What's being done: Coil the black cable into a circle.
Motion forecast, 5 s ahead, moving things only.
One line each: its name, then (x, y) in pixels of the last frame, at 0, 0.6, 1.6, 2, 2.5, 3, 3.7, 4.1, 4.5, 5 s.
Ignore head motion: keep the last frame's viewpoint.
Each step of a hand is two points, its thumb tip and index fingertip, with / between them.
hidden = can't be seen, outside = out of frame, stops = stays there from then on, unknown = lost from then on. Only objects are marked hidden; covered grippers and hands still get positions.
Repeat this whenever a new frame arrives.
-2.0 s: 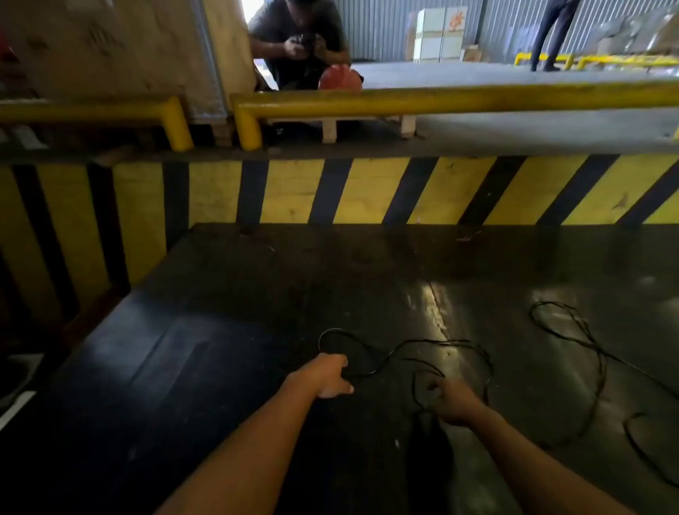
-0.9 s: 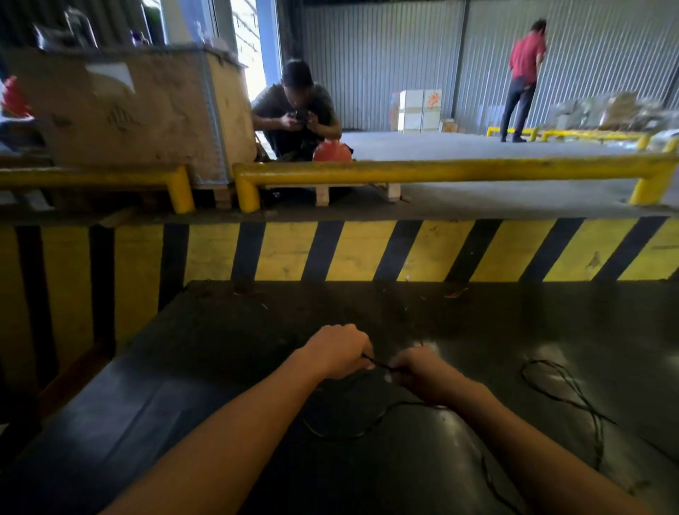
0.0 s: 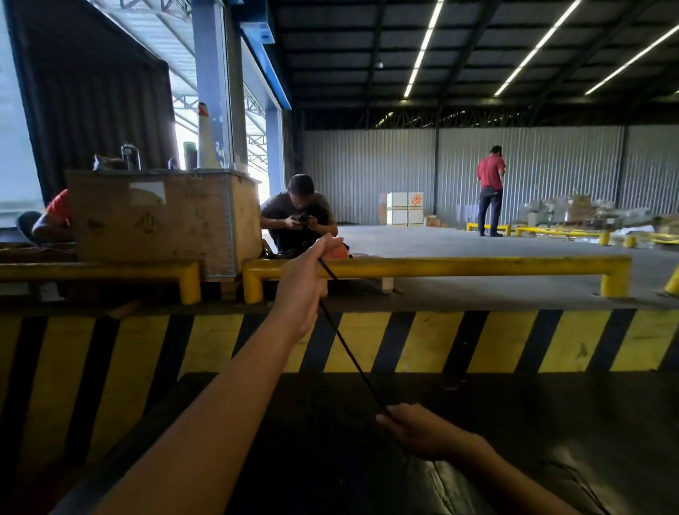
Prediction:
black cable: (339, 334) (374, 351) (388, 363) (358, 323) (402, 367) (369, 338) (397, 306) (396, 362) (393, 275) (393, 348)
left hand: (323, 240)/(346, 239) (383, 340)/(408, 354) (403, 325)/(431, 332) (360, 283)/(376, 273) (418, 323)/(452, 329) (389, 309)/(401, 306) (398, 270)/(418, 286) (413, 342)/(420, 362) (378, 234)/(403, 227) (408, 311)/(434, 325)
right hand: (374, 414)/(374, 431) (451, 263)/(448, 274) (426, 286)/(425, 295) (386, 435)/(377, 435) (434, 321)/(433, 331) (434, 356)/(434, 361) (408, 382)/(406, 384) (468, 298)/(472, 305) (391, 363)/(394, 381) (447, 279)/(460, 289)

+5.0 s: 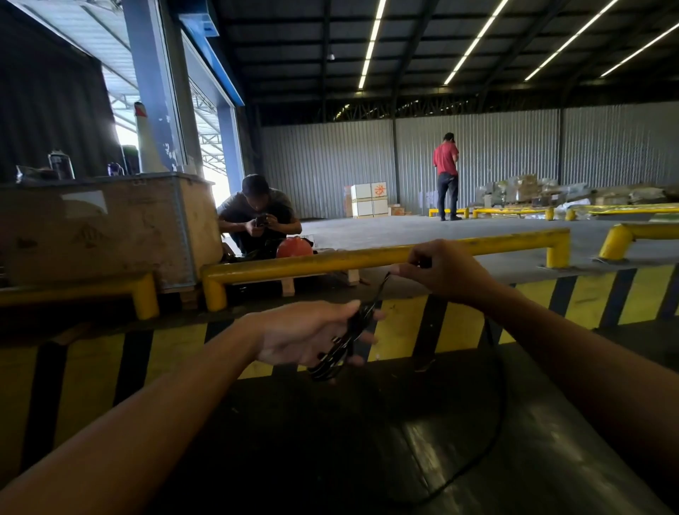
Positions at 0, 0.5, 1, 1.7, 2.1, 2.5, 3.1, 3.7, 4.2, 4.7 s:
black cable: (346, 342) (295, 254) (332, 286) (328, 395) (300, 299) (304, 395) (297, 342) (323, 444) (373, 453) outside
left hand: (356, 304)/(383, 314) (283, 216)/(308, 212) (318, 238)/(365, 233) (330, 348)/(367, 355) (284, 260)/(312, 249) (308, 351)/(341, 356) (286, 298)/(317, 293) (344, 385)/(375, 427) (387, 365)/(370, 426) (393, 443)/(399, 496)
right hand: (394, 268)/(406, 276) (334, 309)/(346, 326) (359, 276)/(353, 288) (385, 301)/(392, 311) (300, 406)/(306, 403) (340, 310)/(348, 313) (300, 420)/(304, 407) (359, 393)/(355, 396) (402, 392)/(390, 403) (421, 511)/outside

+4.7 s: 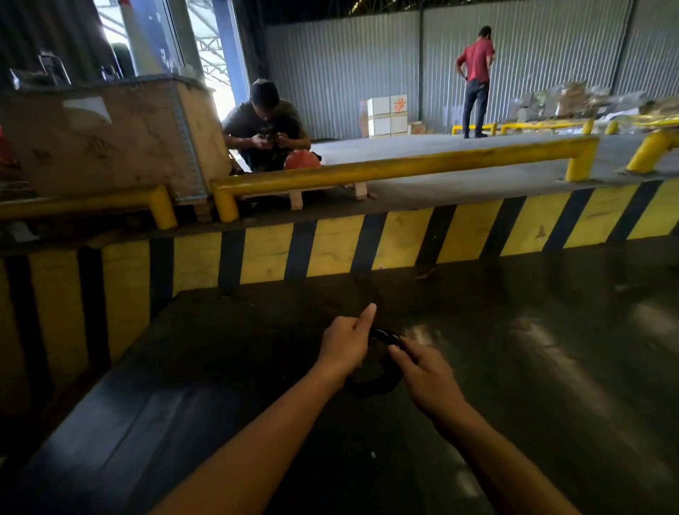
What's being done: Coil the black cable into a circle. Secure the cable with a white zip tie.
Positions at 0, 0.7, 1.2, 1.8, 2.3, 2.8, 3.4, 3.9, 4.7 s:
black cable: (373, 364) (330, 443) (331, 438) (357, 288) (362, 278) (370, 285) (371, 273) (372, 267) (393, 279)
white and black cable tie: hidden outside (382, 460) (388, 237) (387, 231) (412, 208) (387, 219) (374, 208) (398, 226)
left hand: (372, 302)/(374, 339) (344, 393)/(340, 412) (356, 397)/(361, 391) (379, 242)/(393, 253) (384, 230)/(395, 244) (389, 234)/(402, 244) (384, 220)/(396, 214) (376, 209)/(374, 225) (390, 213)/(406, 239)
right hand: (389, 344)/(374, 344) (401, 514)/(400, 501) (385, 455)/(389, 450) (396, 232)/(396, 216) (394, 231)/(387, 234) (425, 197)/(416, 204) (398, 217)/(387, 216) (385, 239)/(388, 207) (402, 232)/(396, 219)

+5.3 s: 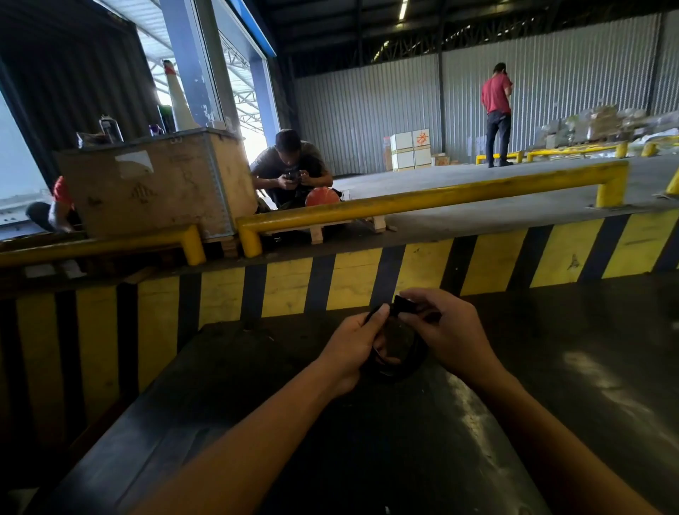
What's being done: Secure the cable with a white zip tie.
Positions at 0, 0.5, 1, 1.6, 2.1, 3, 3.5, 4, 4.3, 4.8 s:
black cable: (395, 345) (394, 371) (342, 506) (367, 514) (391, 419) (382, 389) (382, 357) (367, 305) (368, 290) (360, 286)
white and black cable tie: (403, 305) (405, 342) (361, 498) (388, 495) hidden hidden hidden hidden hidden hidden
white and black cable tie: hidden hidden outside outside (415, 412) (397, 369) (411, 334) (400, 344) (389, 339) (385, 337)
left hand: (387, 308)/(399, 325) (394, 342)/(403, 347) (345, 501)/(350, 473) (371, 504)/(375, 473) (397, 373)/(409, 393) (389, 348)/(395, 361) (388, 314)/(397, 326) (357, 292)/(355, 285) (354, 285)/(357, 278) (342, 284)/(347, 280)
right hand: (405, 312)/(401, 291) (415, 363)/(406, 351) outside outside (399, 393)/(409, 380) (393, 364)/(391, 352) (415, 334)/(405, 328) (411, 346)/(400, 340) (397, 348)/(389, 345) (395, 342)/(389, 341)

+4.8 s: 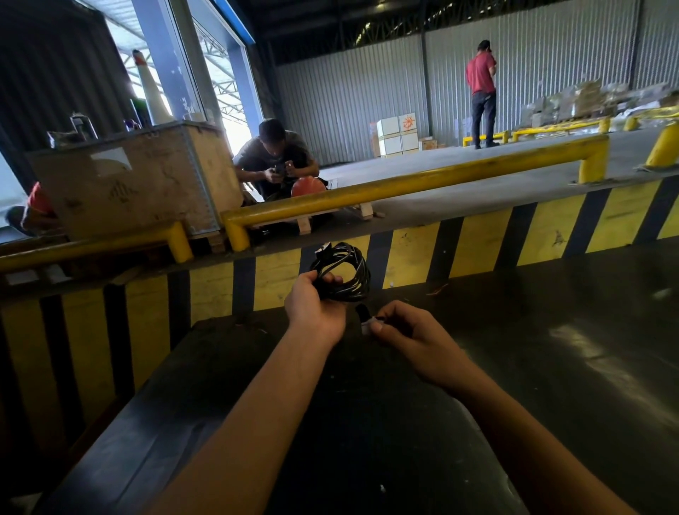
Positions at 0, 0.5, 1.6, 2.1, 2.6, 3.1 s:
black cable: (341, 272) (369, 283) (391, 287) (393, 295) (385, 309) (394, 334)
white and black cable tie: hidden hidden (370, 262) (381, 269) (376, 283) (392, 306)
white and black cable tie: (366, 321) (386, 309) (399, 304) (401, 318) (392, 331) (406, 355)
left hand: (322, 271)/(327, 267) (359, 296)/(372, 293) (381, 301)/(380, 280) (386, 307)/(383, 288) (379, 319)/(381, 298) (399, 352)/(393, 322)
right hand: (375, 325)/(370, 325) (391, 309)/(388, 305) (407, 331)/(406, 315) (407, 312)/(402, 305) (398, 326)/(398, 310) (405, 338)/(410, 326)

